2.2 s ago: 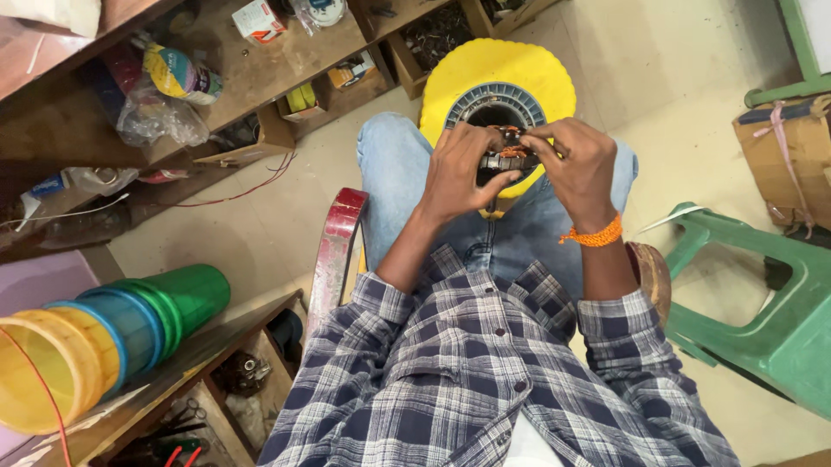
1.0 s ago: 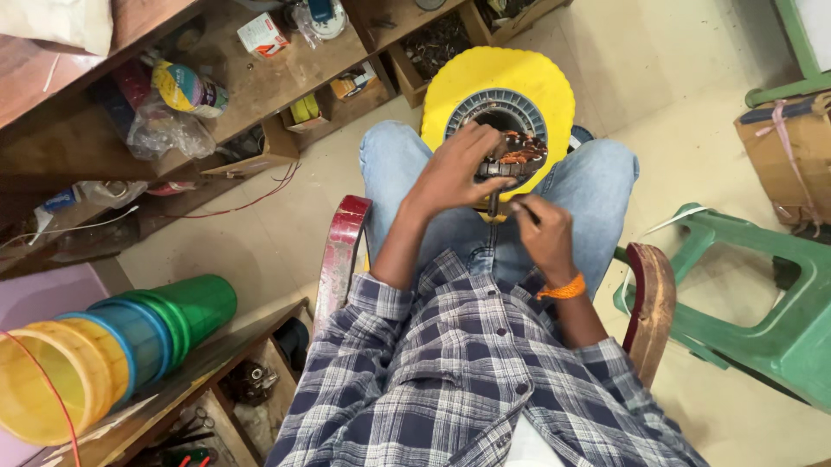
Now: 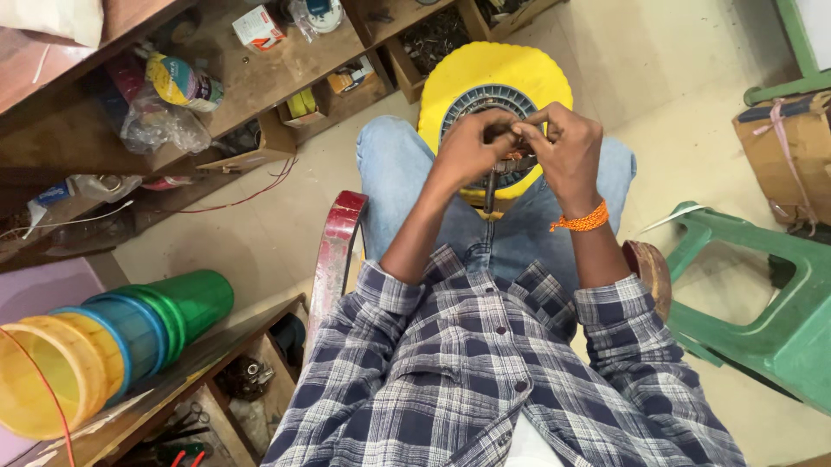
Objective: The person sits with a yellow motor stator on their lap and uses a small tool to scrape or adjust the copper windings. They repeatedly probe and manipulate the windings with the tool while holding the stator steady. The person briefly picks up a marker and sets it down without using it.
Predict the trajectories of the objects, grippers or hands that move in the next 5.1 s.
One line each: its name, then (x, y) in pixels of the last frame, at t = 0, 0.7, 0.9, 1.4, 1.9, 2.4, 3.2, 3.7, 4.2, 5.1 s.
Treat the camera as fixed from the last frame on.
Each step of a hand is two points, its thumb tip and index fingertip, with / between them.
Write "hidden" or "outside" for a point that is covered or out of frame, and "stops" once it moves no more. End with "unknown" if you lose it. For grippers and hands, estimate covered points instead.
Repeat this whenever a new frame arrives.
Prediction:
small dark winding tool: (543, 130) (529, 182) (512, 198) (538, 203) (543, 152) (543, 157) (514, 200) (566, 166) (549, 138) (515, 200)
left hand: (513, 137)/(518, 124) (484, 150)/(491, 145) (491, 155)/(496, 148) (508, 183)/(509, 145) (512, 178)/(507, 143) (509, 150)/(515, 136) (499, 177)/(493, 148) (510, 174)/(498, 142) (520, 141)/(518, 133) (501, 181)/(494, 152)
right hand: (515, 125)/(532, 124) (507, 175)/(515, 172) (496, 188)/(500, 188) (525, 193)/(523, 186) (519, 138)/(525, 134) (517, 150)/(528, 149) (500, 188)/(500, 185) (541, 156)/(546, 149) (524, 131)/(537, 125) (501, 191)/(507, 192)

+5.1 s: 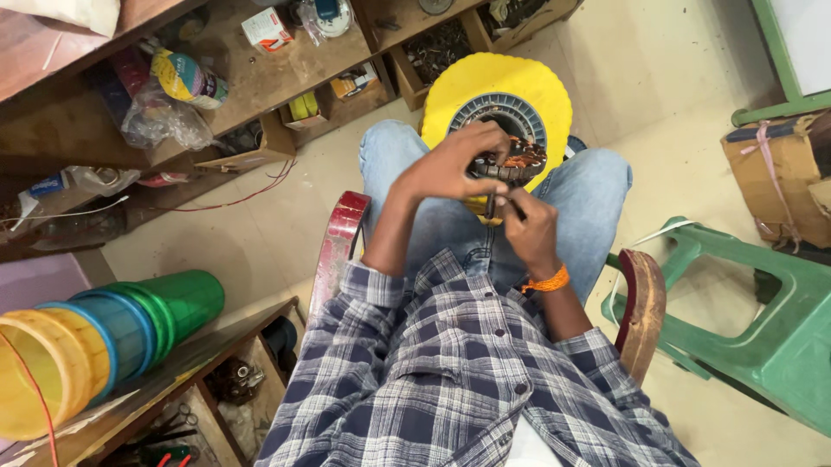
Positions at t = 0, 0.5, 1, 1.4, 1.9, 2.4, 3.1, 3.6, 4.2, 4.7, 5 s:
small dark winding tool: (514, 208) (561, 167) (547, 147) (520, 199) (547, 210) (554, 174) (552, 144) (523, 194) (548, 214) (552, 160) (551, 148)
left hand: (503, 187)/(497, 159) (503, 184)/(498, 151) (517, 154)/(511, 136) (489, 167)/(495, 158) (506, 194)/(502, 157) (504, 187)/(501, 154) (523, 152)/(521, 146) (491, 162)/(497, 154) (510, 192)/(514, 157) (511, 187)/(512, 151) (524, 168)/(515, 137)
right hand: (501, 197)/(506, 199) (537, 157)/(543, 152) (519, 139)/(532, 134) (501, 189)/(505, 184) (528, 195)/(529, 190) (526, 168)/(532, 164) (530, 138)/(541, 135) (501, 185)/(509, 180) (530, 202)/(532, 198) (532, 150)/(533, 143) (525, 137)/(533, 135)

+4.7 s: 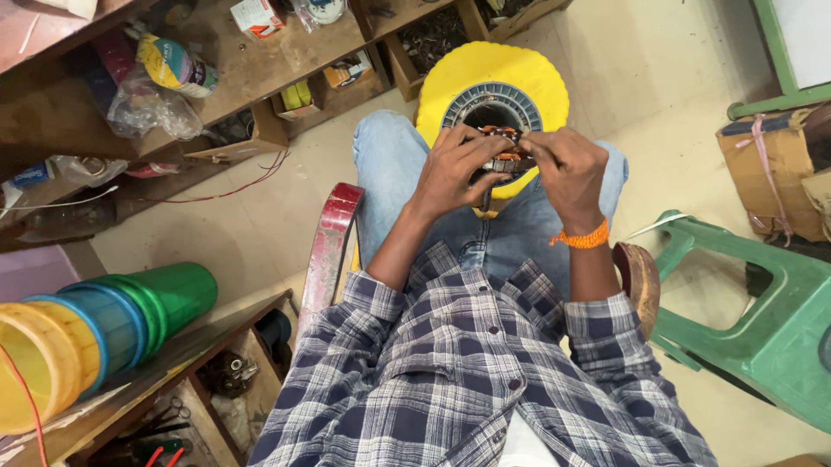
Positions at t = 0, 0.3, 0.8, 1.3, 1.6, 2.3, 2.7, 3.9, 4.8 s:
small dark winding tool: (548, 152) (547, 140) (514, 195) (511, 213) (524, 220) (521, 220) (498, 224) (555, 131) (515, 181)
left hand: (506, 180)/(508, 142) (519, 160)/(511, 128) (479, 160)/(489, 152) (488, 179)/(489, 153) (487, 180)/(489, 150) (486, 177)/(489, 153) (490, 186)/(497, 152) (506, 167)/(512, 133) (488, 141)/(496, 131)
right hand: (528, 142)/(529, 134) (521, 128)/(529, 126) (497, 184)/(499, 177) (498, 199)/(495, 198) (507, 210)/(500, 210) (504, 211)/(494, 213) (489, 218)/(483, 215) (534, 121)/(543, 120) (500, 173)/(505, 169)

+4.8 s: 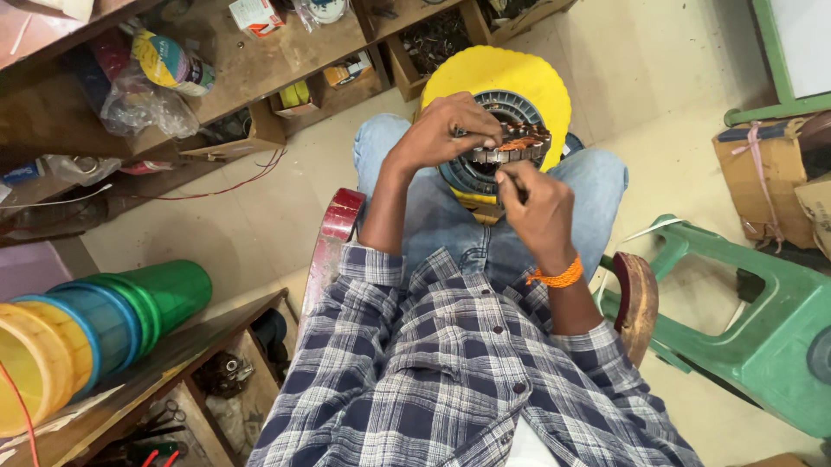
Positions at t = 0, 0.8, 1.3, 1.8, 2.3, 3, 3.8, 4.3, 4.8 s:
small dark winding tool: (517, 185) (573, 150) (546, 113) (519, 190) (586, 191) (553, 124) (532, 204) (577, 197) (561, 137)
left hand: (490, 145)/(499, 135) (513, 167)/(499, 137) (527, 136)/(521, 119) (491, 147)/(499, 139) (515, 176)/(519, 140) (532, 140)/(524, 117) (498, 154)/(503, 143) (515, 181)/(521, 141) (518, 174)/(525, 141)
right hand: (502, 178)/(506, 173) (549, 135)/(555, 133) (522, 106)/(535, 104) (503, 181)/(510, 184) (567, 179)/(570, 178) (525, 118)/(540, 115) (517, 191)/(515, 195) (558, 187)/(558, 182) (533, 130)/(538, 122)

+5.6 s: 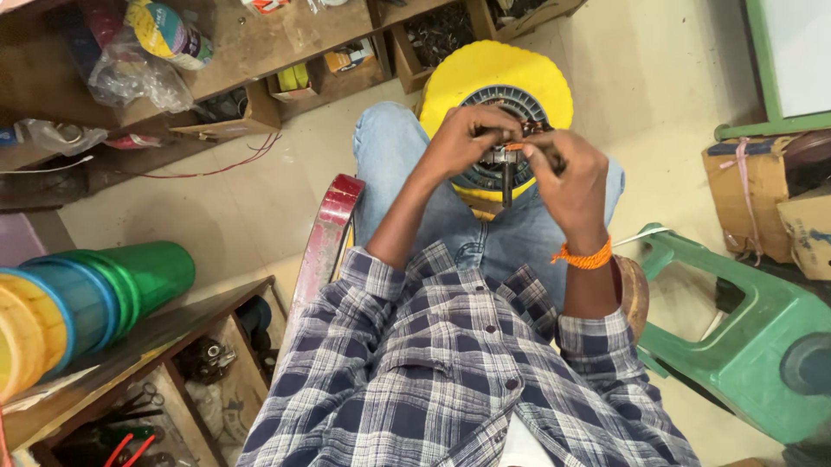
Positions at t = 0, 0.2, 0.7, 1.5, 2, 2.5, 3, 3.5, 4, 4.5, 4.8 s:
small dark winding tool: (549, 156) (533, 176) (536, 206) (558, 146) (564, 127) (532, 190) (528, 199) hidden hidden hidden hidden
blue and silver marker pen: hidden hidden hidden hidden hidden hidden hidden outside (390, 65) (544, 283) (665, 309)
left hand: (505, 136)/(519, 128) (497, 138)/(514, 131) (513, 172)/(514, 139) (526, 171)/(523, 132) (528, 136)/(531, 128) (500, 150)/(507, 139) (507, 143)/(510, 130) outside (415, 79)/(416, 59) (491, 288)/(484, 273) (427, 207)/(445, 187)
right hand: (528, 149)/(534, 145) (513, 166)/(520, 165) (521, 193)/(524, 197) (529, 136)/(540, 134) (537, 121)/(549, 120) (511, 178)/(516, 177) (521, 185)/(521, 185) (583, 187)/(596, 167) (519, 202)/(528, 162) (531, 267)/(511, 260) (623, 261)/(626, 245)

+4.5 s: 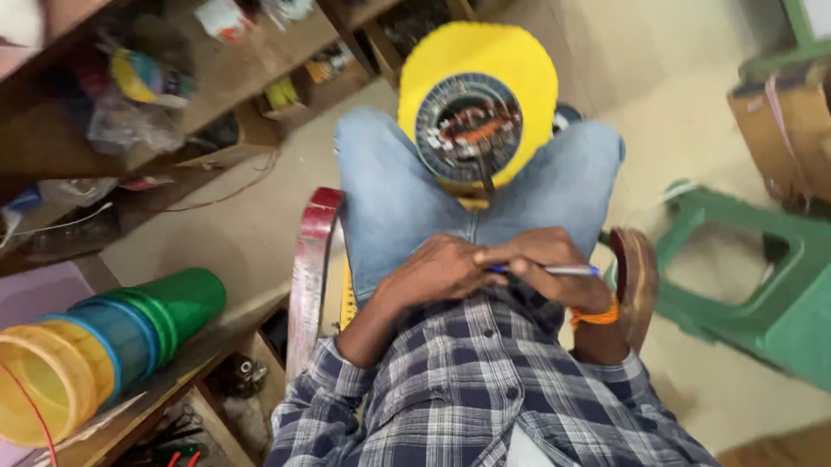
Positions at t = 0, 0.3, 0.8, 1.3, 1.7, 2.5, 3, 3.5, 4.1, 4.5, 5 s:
motor stator with copper windings: (475, 132) (475, 132) (479, 128) (482, 129) (473, 131) (483, 126) (487, 123) (484, 120) (487, 120) (487, 118) (478, 116)
blue and silver marker pen: (545, 270) (672, 284) (552, 153) (552, 165) (569, 182) (556, 132) (547, 144) (534, 169) (536, 175) (516, 172) (368, 11)
left hand: (492, 281)/(484, 266) (410, 209)/(425, 186) (474, 155)/(469, 129) (475, 158)/(466, 130) (422, 161)/(440, 112) (486, 150)/(476, 126) (488, 150)/(477, 126) (499, 182)/(472, 120) (502, 188)/(472, 109) (496, 188)/(473, 107) (380, 62)/(354, 7)
right hand: (527, 255)/(507, 250) (621, 237)/(623, 220) (498, 154)/(501, 143) (509, 167)/(508, 159) (509, 191)/(511, 177) (512, 139)/(514, 130) (512, 153)/(513, 140) (494, 186)/(495, 171) (499, 193)/(499, 178) (481, 193)/(484, 174) (504, 167)/(501, 157)

